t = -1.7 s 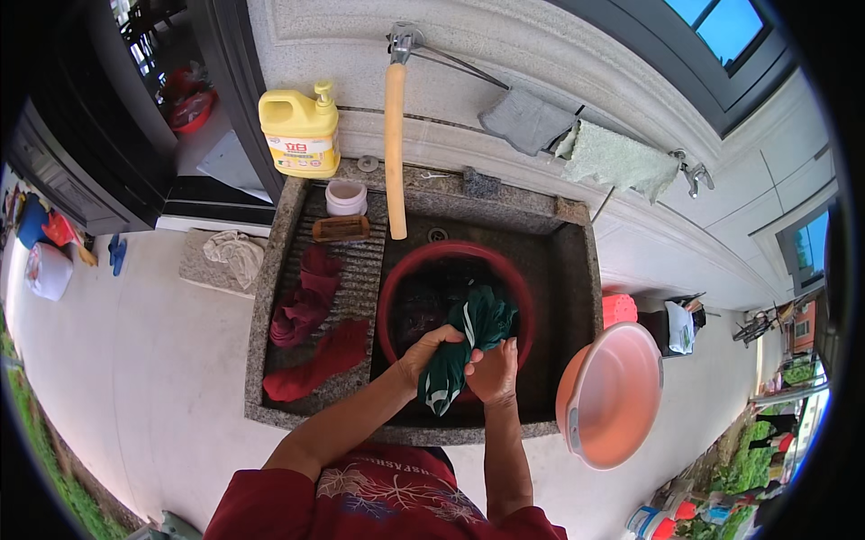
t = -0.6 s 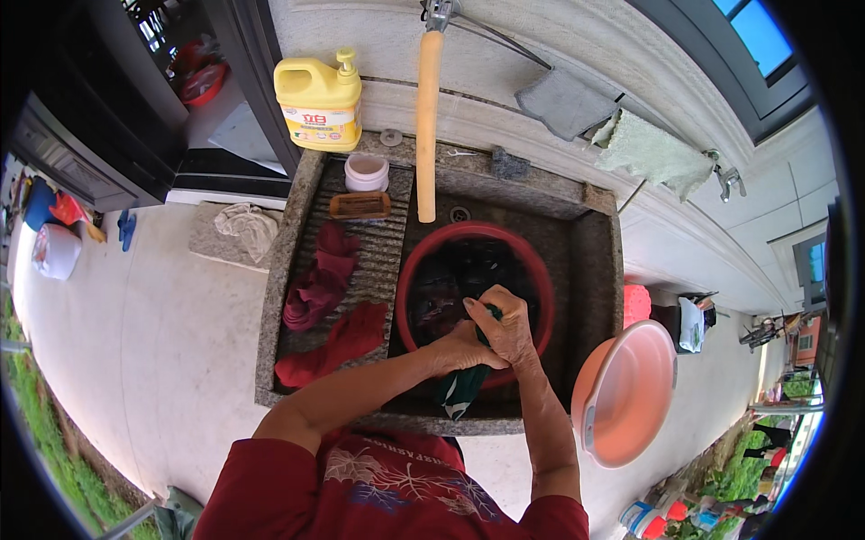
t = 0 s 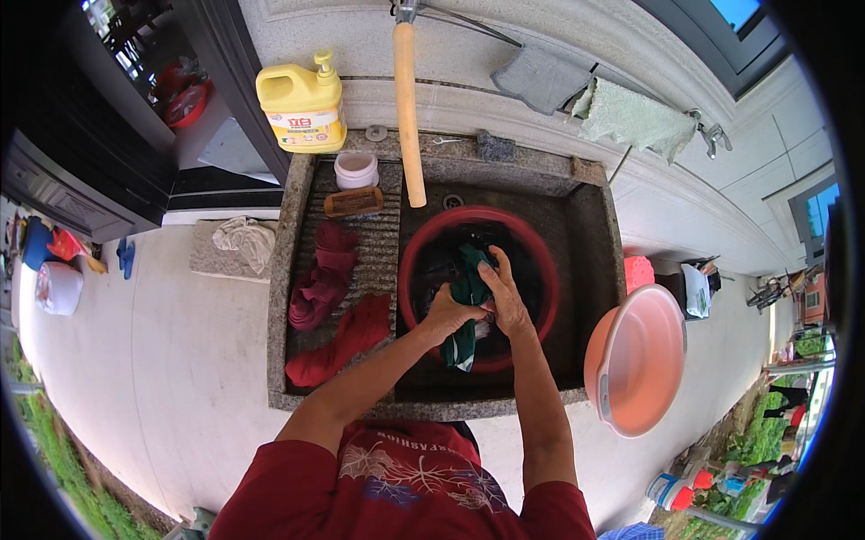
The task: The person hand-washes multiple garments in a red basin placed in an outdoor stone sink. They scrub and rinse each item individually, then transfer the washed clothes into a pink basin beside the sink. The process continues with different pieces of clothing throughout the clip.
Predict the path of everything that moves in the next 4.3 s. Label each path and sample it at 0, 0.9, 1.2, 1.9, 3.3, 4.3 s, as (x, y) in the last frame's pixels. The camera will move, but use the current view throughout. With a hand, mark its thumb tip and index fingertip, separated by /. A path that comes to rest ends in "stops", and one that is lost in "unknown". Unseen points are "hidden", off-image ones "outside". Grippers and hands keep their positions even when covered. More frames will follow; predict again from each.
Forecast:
dark green garment with white stripes: (466, 300) (681, 367) (628, 361) stops
black garment: (443, 267) (443, 267) (443, 267) (442, 293) (446, 302) (462, 298)
left hand: (482, 309)/(476, 297) (459, 301)/(456, 304) (446, 305)/(444, 307) (439, 320)/(426, 304) (442, 321)/(445, 290) (456, 297)/(451, 270)
right hand: (485, 268)/(495, 249) (704, 367)/(716, 357) (634, 389)/(641, 383) (451, 301)/(456, 281) (464, 312)/(474, 293) (496, 285)/(497, 279)

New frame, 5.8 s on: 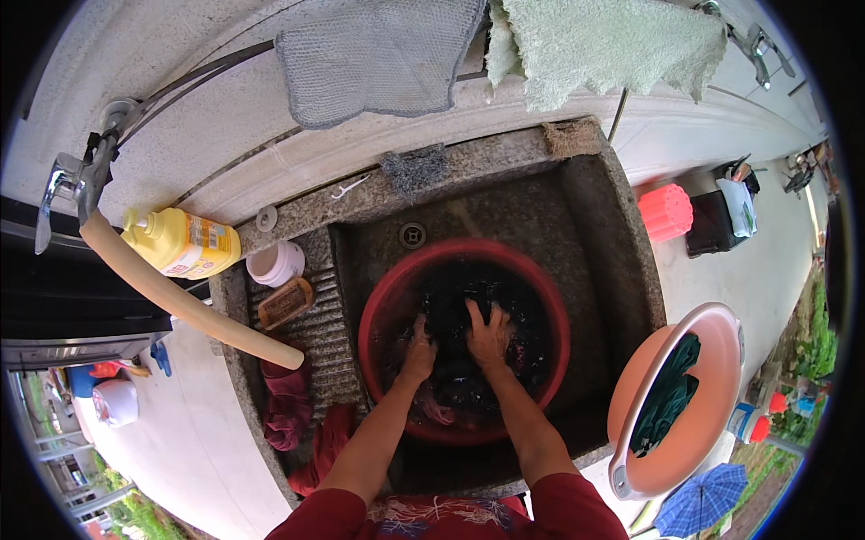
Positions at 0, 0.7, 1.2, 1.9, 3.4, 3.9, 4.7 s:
black garment: (450, 331) (409, 361) (447, 382) (455, 331) (455, 342) (468, 342) (460, 366)
left hand: (435, 340)/(425, 314) (410, 346)/(429, 338) (430, 347)/(456, 341) (445, 332)/(432, 323) (440, 340)/(432, 325) (392, 331)/(387, 315) (430, 382)/(422, 356)
right hand: (474, 325)/(472, 301) (380, 387)/(399, 371) (447, 324)/(456, 336) (469, 321)/(479, 304) (475, 328)/(474, 313) (553, 283)/(547, 278) (487, 344)/(492, 326)

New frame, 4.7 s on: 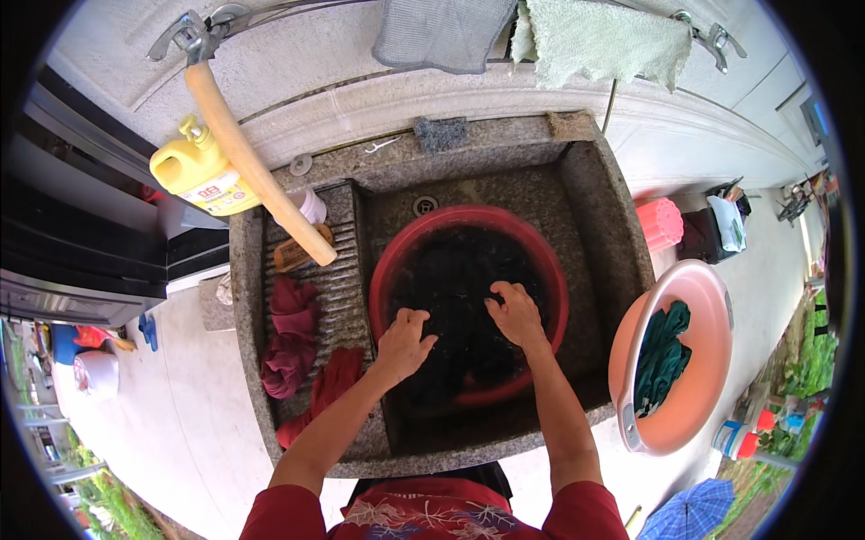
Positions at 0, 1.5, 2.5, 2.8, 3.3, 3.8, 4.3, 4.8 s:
black garment: (461, 324) (435, 312) (446, 313) (421, 319) (447, 338) (466, 298) (446, 316) (498, 273)
left hand: (431, 339)/(425, 313) (417, 300)/(433, 304) (398, 291)/(400, 285) (419, 303)/(436, 295) (426, 292)/(446, 306) (412, 283)/(401, 270) (419, 300)/(412, 291) (433, 233)/(428, 217)
right hand: (488, 303)/(493, 289) (408, 306)/(420, 319) (486, 291)/(487, 280) (405, 342)/(414, 339) (464, 310)/(472, 312) (540, 282)/(550, 257) (476, 294)/(479, 283) (610, 206)/(602, 207)

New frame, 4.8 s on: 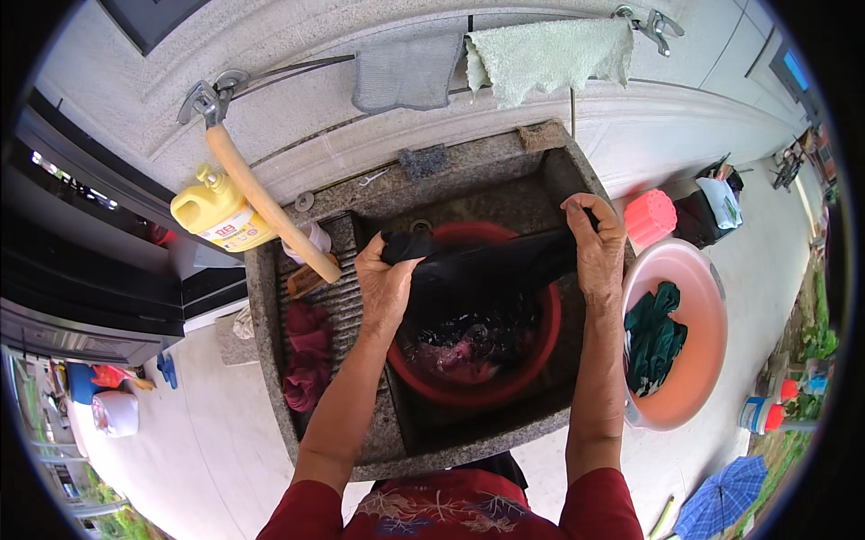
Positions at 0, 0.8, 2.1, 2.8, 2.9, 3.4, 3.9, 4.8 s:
black garment: (480, 274) (468, 321) (456, 358) (462, 338) (459, 330) (484, 302) (455, 311) (468, 311)
left hand: (422, 247)/(417, 234) (421, 343)/(440, 323) (415, 379)/(407, 358) (374, 328)/(363, 327) (352, 321)/(348, 322) (394, 321)/(398, 308) (441, 333)/(427, 327) (408, 347)/(405, 348)
right hand: (571, 204)/(565, 206) (501, 318)/(498, 303) (503, 352)/(507, 346) (543, 309)/(549, 298) (556, 304)/(565, 289) (560, 245)/(561, 234) (473, 324)/(474, 307) (537, 282)/(535, 279)

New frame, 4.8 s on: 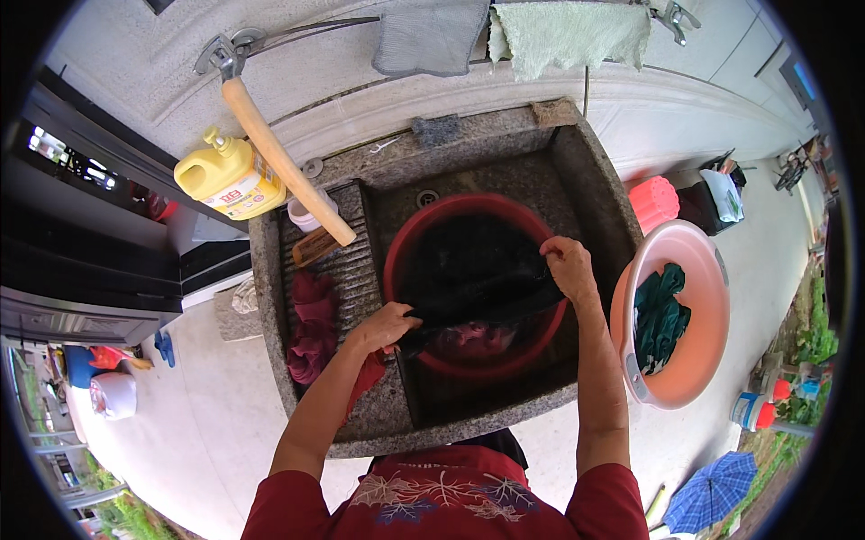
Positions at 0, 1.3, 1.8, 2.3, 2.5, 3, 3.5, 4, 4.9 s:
black garment: (477, 281) (453, 274) (476, 300) (510, 249) (498, 270) (451, 272) (454, 256) (450, 269) (471, 290)
left hand: (415, 317)/(411, 319) (435, 220)/(420, 219) (442, 336)/(441, 335) (421, 308)/(422, 303) (438, 282)/(450, 289) (438, 275)/(448, 276) (404, 260)/(445, 252) (406, 265)/(433, 258) (471, 326)/(463, 295)
right hand: (547, 254)/(544, 251) (464, 281)/(453, 251) (489, 304)/(486, 285) (518, 228)/(503, 199) (521, 246)/(493, 207) (462, 285)/(439, 239) (482, 206)/(480, 190) (501, 250)/(466, 226) (460, 275)/(460, 259)

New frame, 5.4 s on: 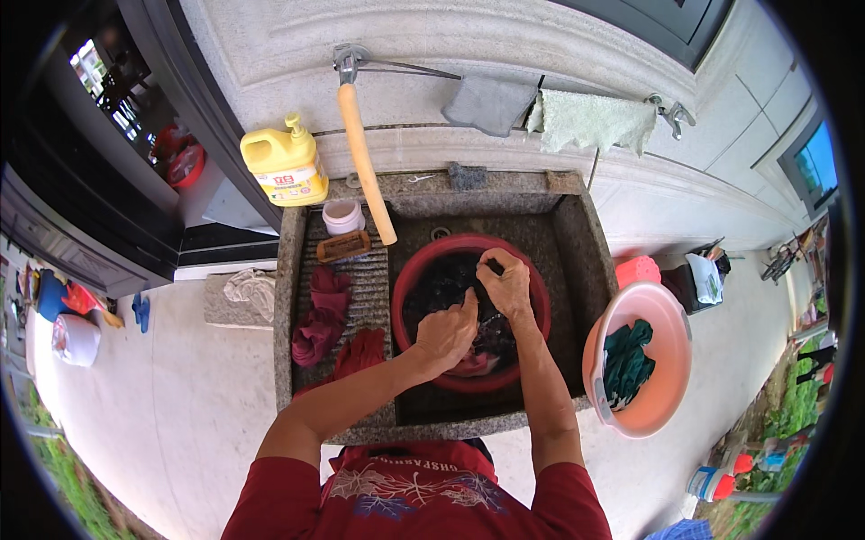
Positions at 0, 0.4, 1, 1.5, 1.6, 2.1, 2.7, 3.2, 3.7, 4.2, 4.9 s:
black garment: (482, 300) (484, 298) (471, 316) (470, 303) (477, 287) (465, 292) (457, 296) (471, 310) (465, 307) (486, 304) (620, 356)
left hand: (472, 325)/(465, 291) (458, 317)/(467, 315) (443, 296)/(468, 310) (410, 236)/(423, 265) (404, 216)/(417, 255) (455, 215)/(438, 268) (431, 257)/(440, 256) (486, 340)/(485, 320) (477, 328)/(456, 313) (447, 281)/(466, 294) (438, 335)/(437, 336)
right hand: (482, 265)/(485, 259) (508, 254)/(506, 250) (466, 327)/(467, 318) (504, 296)/(517, 288) (526, 269)/(525, 268) (479, 261)/(474, 257) (482, 264)/(479, 264) (473, 268)/(475, 267) (466, 274)/(470, 272) (514, 303)/(528, 283) (631, 375)/(632, 372)

